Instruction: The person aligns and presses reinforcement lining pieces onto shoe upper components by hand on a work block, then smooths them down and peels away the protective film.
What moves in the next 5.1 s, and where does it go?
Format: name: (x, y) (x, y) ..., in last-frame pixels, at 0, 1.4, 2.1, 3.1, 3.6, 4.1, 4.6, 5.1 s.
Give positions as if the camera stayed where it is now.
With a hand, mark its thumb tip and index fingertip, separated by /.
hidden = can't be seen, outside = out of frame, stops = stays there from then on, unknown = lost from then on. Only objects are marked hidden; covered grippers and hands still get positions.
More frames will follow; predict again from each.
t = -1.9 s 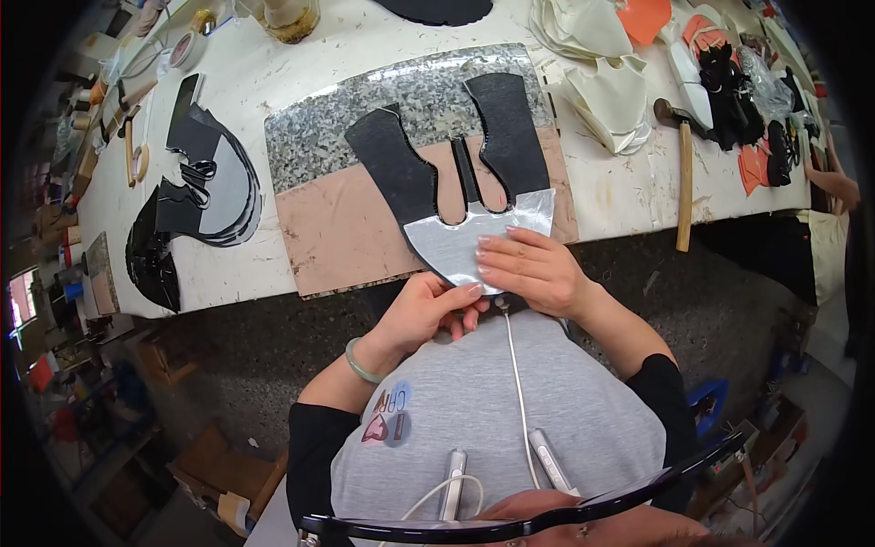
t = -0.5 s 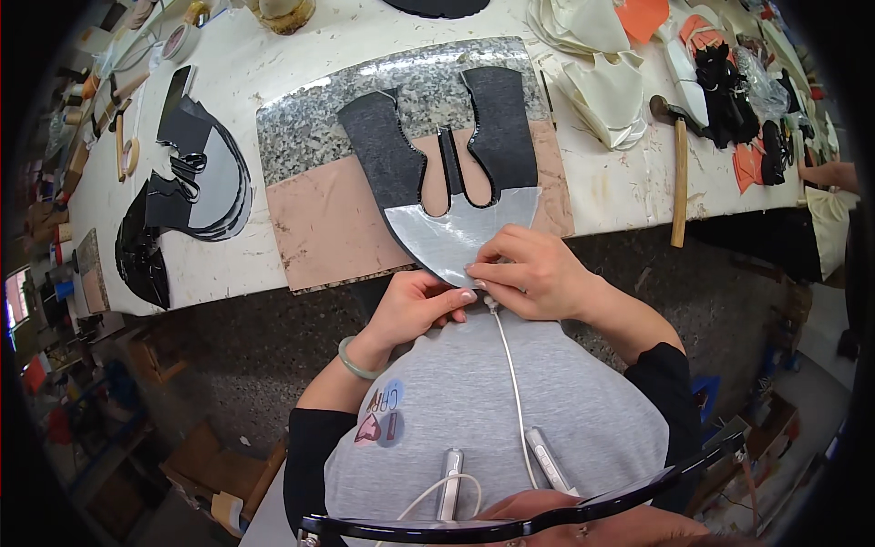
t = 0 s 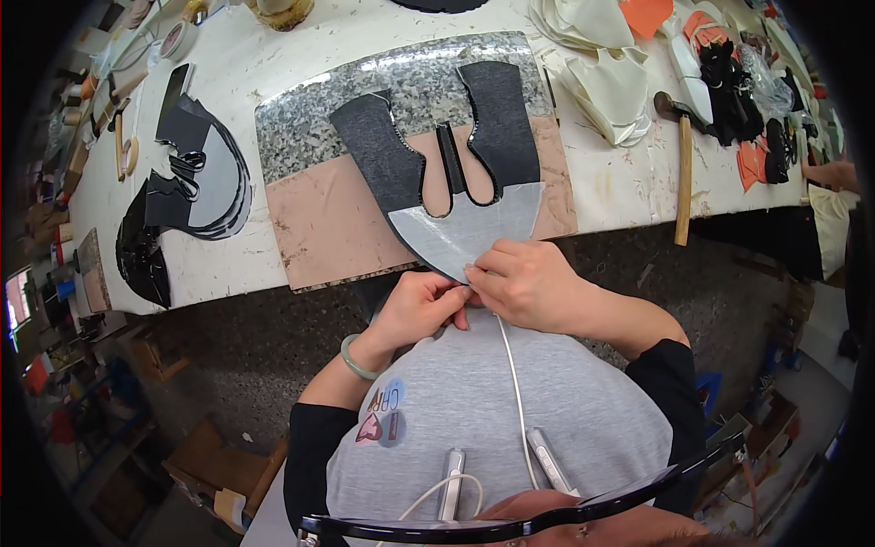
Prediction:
black shoe upper with gray toe lining: (461, 219) (461, 218) (464, 210) (467, 205) (477, 208) (476, 202) stops
clear protective film: (465, 232) (468, 231) (471, 225) (468, 219) (499, 227) (464, 219) (547, 171) (741, 188)
left hand: (467, 292)/(477, 303) (469, 283)/(477, 298) (478, 284)/(482, 297) (462, 259)/(459, 273) (453, 255)/(460, 285) (458, 269)/(460, 246) (485, 267)/(480, 235) (492, 277)/(514, 228)
right hand: (483, 296)/(483, 282) (488, 287)/(490, 276) (494, 289)/(494, 276) (475, 273)/(484, 257) (529, 167)/(537, 168) (474, 225)/(463, 214) (569, 183)/(575, 177) (741, 195)/(741, 184)

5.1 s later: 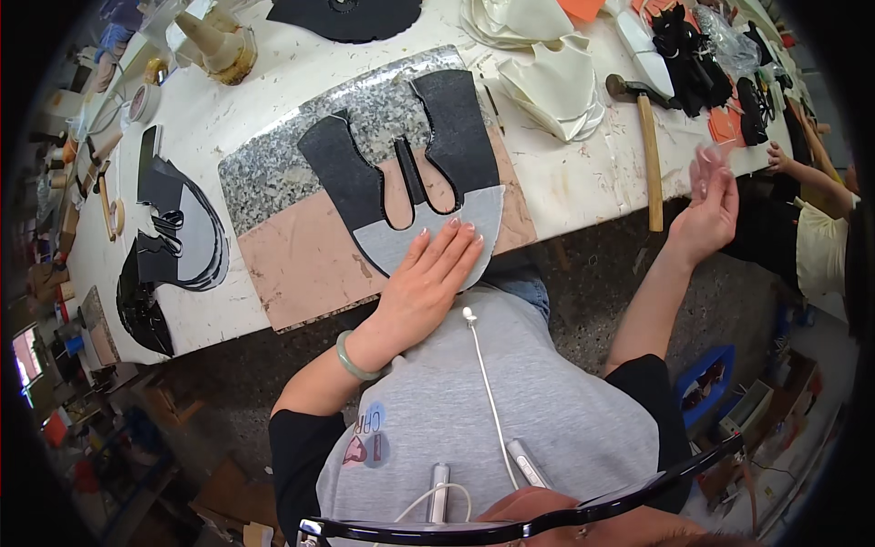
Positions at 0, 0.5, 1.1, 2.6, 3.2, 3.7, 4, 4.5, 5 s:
black shoe upper with gray toe lining: (424, 222) (416, 221) (35, 288) (164, 216) stops
clear protective film: (714, 157) (476, 171) (627, 276) hidden hidden hidden hidden hidden hidden
black shoe upper: (349, 15) (349, 15) (349, 15) (366, 0) (388, 198) (389, 208) stops
translucent white lining piece: (551, 89) (551, 89) (551, 89) (551, 89) (551, 89) (543, 95) (542, 106) stops
left hand: (462, 293)/(475, 243) (445, 280)/(470, 249) unknown
right hand: (714, 165)/(713, 154) (535, 170)/(513, 169) (595, 266)/(592, 278) (546, 303)/(551, 300) (569, 92)/(572, 86) (499, 98)/(514, 82) (508, 106)/(512, 92) (511, 102)/(505, 94) (512, 97)/(514, 85)

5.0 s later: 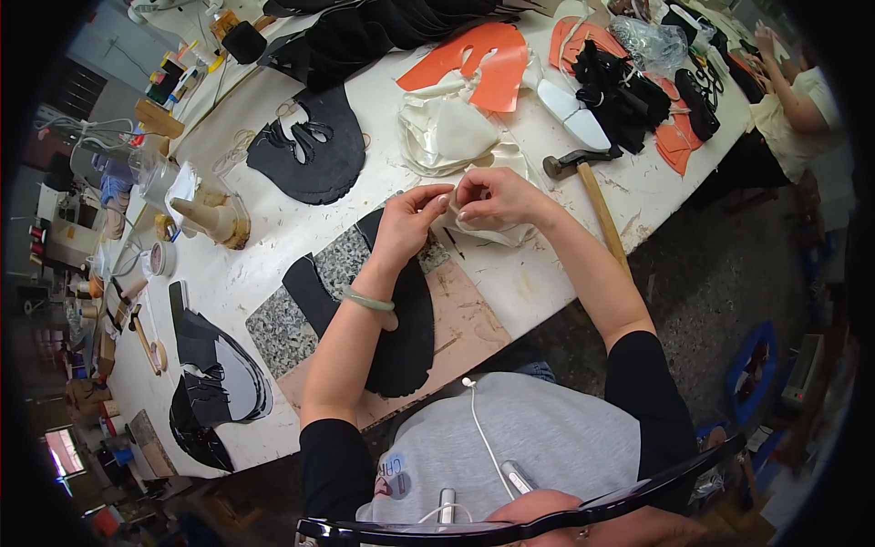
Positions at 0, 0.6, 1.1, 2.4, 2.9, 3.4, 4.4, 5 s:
translucent white lining piece: (489, 219) (489, 217) (486, 213) (448, 285) (454, 286) (440, 284) (442, 309) (439, 310)
left hand: (446, 199)/(450, 190) (453, 190)/(461, 175) (462, 194)/(461, 173) (411, 290)/(417, 273) (433, 319)/(447, 298) (424, 309)/(443, 308) (422, 333)/(433, 320) (412, 336)/(434, 326)
right hand: (464, 217)/(464, 205) (469, 206)/(473, 186) (473, 194)/(471, 179) (497, 266)/(503, 226) (446, 338)/(453, 320) (445, 328)/(439, 313) (438, 361)/(456, 331) (440, 354)/(455, 333)

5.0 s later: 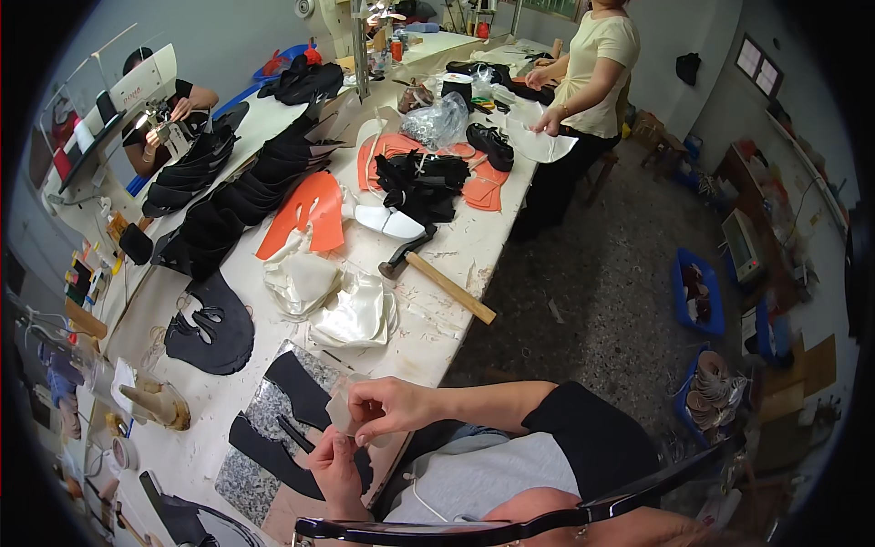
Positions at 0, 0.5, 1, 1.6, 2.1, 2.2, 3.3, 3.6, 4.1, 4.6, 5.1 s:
translucent white lining piece: (344, 410) (347, 416) (354, 423) (357, 429) (346, 424) (352, 431) (345, 418) (338, 422) (349, 474) stops
left hand: (336, 438)/(351, 426) (335, 442)/(350, 423) (356, 442)/(355, 425) (343, 445)/(357, 426) (356, 451)/(347, 437) (359, 451)/(347, 435) (346, 436)/(353, 427) (320, 438)/(318, 423) (330, 490)/(320, 479) (328, 488)/(299, 477) (327, 486)/(290, 475)
right hand: (362, 441)/(364, 421) (365, 445)/(363, 426) (370, 447)/(368, 429) (372, 447)/(366, 427) (369, 459)/(366, 437) (371, 460)/(370, 438) (367, 447)/(366, 422) (353, 394)/(343, 361) (369, 451)/(347, 420) (363, 446)/(335, 399) (364, 445)/(341, 396)

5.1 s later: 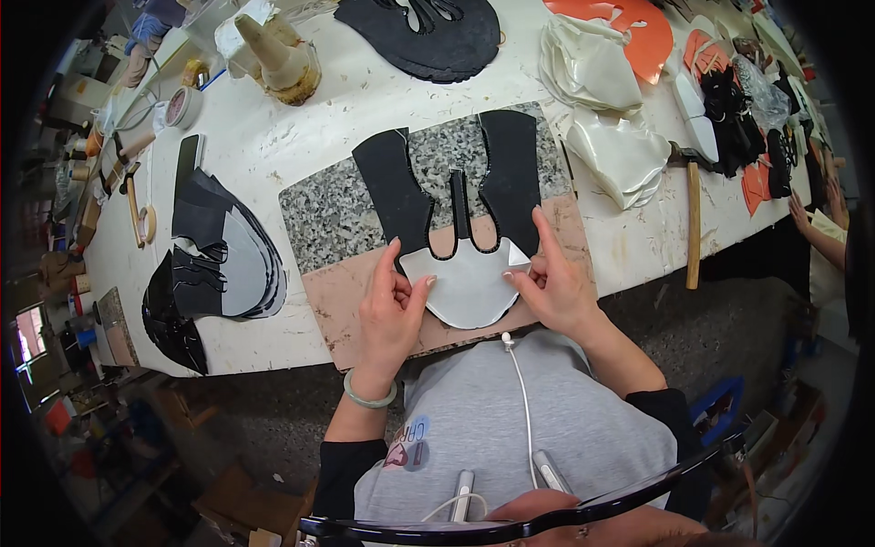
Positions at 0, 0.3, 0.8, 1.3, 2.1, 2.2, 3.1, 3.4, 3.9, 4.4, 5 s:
translucent white lining piece: (468, 286) (465, 286) (476, 284) (457, 280) (471, 286) (468, 281) (469, 278) (469, 278) (452, 276) (466, 269) (463, 274)
glossy translucent white sheet: hidden hidden hidden hidden hidden hidden hidden hidden hidden (472, 294) (618, 161)
left hand: (427, 283)/(396, 241) (427, 284)/(397, 240) (442, 280)/(441, 244) (490, 302)/(502, 271) (474, 310)/(465, 270) (469, 308)/(452, 263) (442, 339)/(441, 294) (450, 313)/(437, 253) (373, 250)/(347, 208) (409, 263)/(403, 242) (429, 290)/(371, 250)
right hand: (514, 278)/(540, 211) (513, 279)/(539, 211) (540, 252)/(564, 195) (521, 264)/(522, 258) (519, 279)/(513, 264) (502, 298)/(494, 278) (518, 304)/(511, 270) (515, 278)/(512, 241) (456, 279)/(451, 235) (497, 309)/(488, 310) (614, 132)/(620, 96)

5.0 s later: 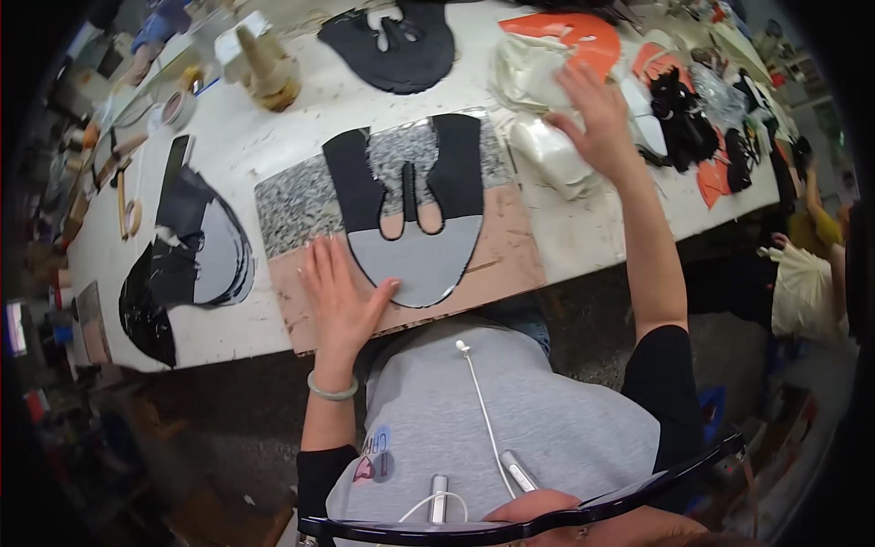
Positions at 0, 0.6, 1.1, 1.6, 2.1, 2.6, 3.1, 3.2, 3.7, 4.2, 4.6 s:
black shoe upper: (412, 230) (414, 235) (413, 233) (447, 281) (445, 281) (448, 287) (440, 294) (440, 293) (436, 282) (451, 260) (434, 261)
translucent white lining piece: (416, 265) (407, 271) (417, 267) (462, 267) (470, 276) (478, 276) (469, 277) (468, 275) (465, 272) (466, 270) (456, 261)
left hand: (384, 280)/(331, 241) (399, 283)/(352, 234) (367, 255)/(362, 250) (427, 328)/(438, 331) (415, 335)/(431, 348) (448, 357)/(457, 351) (451, 357)/(460, 353) (451, 356)/(460, 352) (446, 349)/(455, 346) (426, 338)/(433, 334) (434, 320)/(442, 325)
right hand: (549, 126)/(551, 93) (419, 274)/(418, 250) (446, 346)/(417, 311) (461, 329)/(448, 306) (456, 346)/(440, 333) (463, 343)/(453, 337) (467, 343)/(457, 339) (464, 342)/(455, 338) (468, 336)/(456, 330) (484, 284)/(480, 294) (447, 308)/(457, 298)

